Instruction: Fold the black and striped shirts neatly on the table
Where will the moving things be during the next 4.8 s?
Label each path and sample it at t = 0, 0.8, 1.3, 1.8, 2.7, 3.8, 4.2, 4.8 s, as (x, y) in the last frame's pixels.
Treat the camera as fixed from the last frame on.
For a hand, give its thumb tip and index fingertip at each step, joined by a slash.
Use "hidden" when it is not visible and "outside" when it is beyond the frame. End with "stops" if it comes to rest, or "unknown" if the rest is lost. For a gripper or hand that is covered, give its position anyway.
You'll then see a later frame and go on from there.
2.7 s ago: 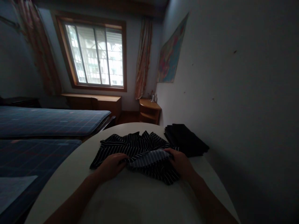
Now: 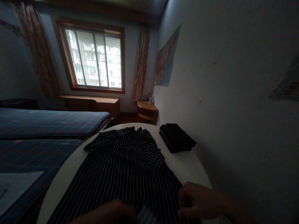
black shirt with white stripes: (124, 171) (123, 171) (125, 173) (129, 176) (126, 173) (120, 170) (122, 164) (118, 167)
left hand: outside outside/(141, 222) (130, 217)/(143, 203) (123, 166)/(125, 155) (115, 155)/(114, 146) (110, 139)/(110, 137) (118, 138)/(114, 132) (126, 148)/(122, 140)
right hand: (183, 215)/(187, 219) outside/(158, 216) (165, 211)/(167, 212) (162, 157)/(161, 154) (152, 153)/(152, 146) (132, 161)/(135, 151) (131, 146)/(134, 140) (132, 159)/(134, 152)

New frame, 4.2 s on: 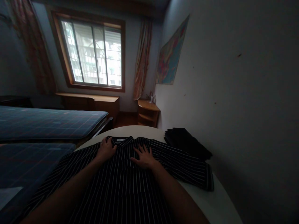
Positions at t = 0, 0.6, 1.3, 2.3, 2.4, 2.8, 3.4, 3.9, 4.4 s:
black shirt with white stripes: (119, 180) (114, 186) (111, 189) (108, 186) stops
left hand: (115, 145)/(111, 138) (125, 158)/(121, 148) (117, 162)/(113, 152) (136, 172)/(136, 159) (135, 172)/(136, 159) (135, 162)/(137, 155) (133, 163)/(136, 160) (123, 155)/(127, 152) (128, 160)/(130, 156)
right hand: (131, 157)/(134, 148) (133, 177)/(135, 165) (147, 171)/(148, 162) (192, 164)/(194, 166) (190, 161)/(192, 162) (163, 171)/(163, 159) outside/(136, 199) (141, 213)/(132, 212) (160, 175)/(156, 173)

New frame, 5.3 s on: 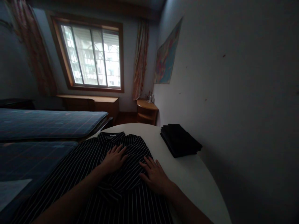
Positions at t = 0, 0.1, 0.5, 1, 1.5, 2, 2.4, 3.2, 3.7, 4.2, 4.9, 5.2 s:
black shirt with white stripes: (108, 178) (109, 178) (113, 174) (120, 171) (118, 172) (118, 172) (118, 172) (117, 171) (114, 173) (112, 173) stops
left hand: (126, 156)/(126, 148) (123, 156)/(120, 147) (129, 153)/(125, 144) (137, 159)/(140, 148) (141, 179)/(145, 162) (139, 166)/(141, 155) (137, 158)/(141, 151) (143, 144)/(145, 138) (133, 141)/(135, 132) (127, 150)/(130, 142) (125, 157)/(130, 149) (126, 157)/(129, 151)
right hand: (139, 175)/(139, 163) (140, 174)/(140, 162) (145, 170)/(145, 159) (152, 170)/(151, 159) (163, 158)/(165, 161) (154, 156)/(152, 155) (140, 181)/(135, 171) (151, 190)/(151, 185) (135, 186)/(133, 179) outside/(122, 219) outside/(117, 187) (134, 176)/(131, 169)

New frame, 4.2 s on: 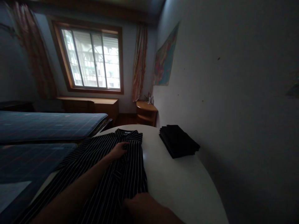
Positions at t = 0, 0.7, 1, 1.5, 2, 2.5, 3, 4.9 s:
black shirt with white stripes: (111, 174) (111, 174) (111, 173) (112, 168) (113, 165) (113, 166) (113, 168) (112, 162)
left hand: (126, 151)/(129, 143) (124, 158)/(129, 151) (125, 158)/(128, 152) (123, 162)/(129, 153) (124, 160)/(128, 151) (123, 157)/(125, 149) (125, 158)/(127, 152) (124, 166)/(133, 161)
right hand: outside/(121, 220) outside/(116, 187) (133, 176)/(130, 170) (144, 137)/(144, 138) (139, 130)/(140, 130) (138, 133)/(140, 129) (132, 141)/(135, 138) unknown

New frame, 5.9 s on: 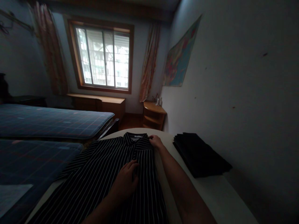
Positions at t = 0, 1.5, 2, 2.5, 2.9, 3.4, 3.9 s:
black shirt with white stripes: (121, 177) (120, 184) (120, 185) (120, 186) (121, 184) (132, 176) (139, 174)
left hand: (132, 177)/(140, 166) (133, 171)/(136, 164) (134, 173)/(137, 163) (134, 171)/(136, 165) (135, 172)/(139, 165) (147, 161)/(148, 155) (150, 154)/(151, 148)
right hand: (151, 139)/(149, 138) (152, 157)/(153, 155) (153, 162)/(153, 154) (141, 169)/(142, 160) (139, 172)/(138, 161) (150, 161)/(148, 153) (154, 156)/(153, 150)

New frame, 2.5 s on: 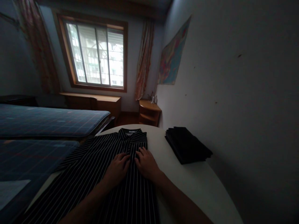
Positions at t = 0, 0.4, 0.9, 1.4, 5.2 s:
black shirt with white stripes: (115, 174) (116, 173) (127, 166) (133, 165) (140, 172)
left hand: (128, 161)/(130, 156) (129, 163)/(133, 157) (141, 153)/(142, 148) (144, 147)/(145, 142) outside/(170, 219)
right hand: (135, 159)/(135, 152) (133, 162)/(133, 153) (144, 153)/(142, 146) (147, 148)/(146, 143) (152, 149)/(156, 144)

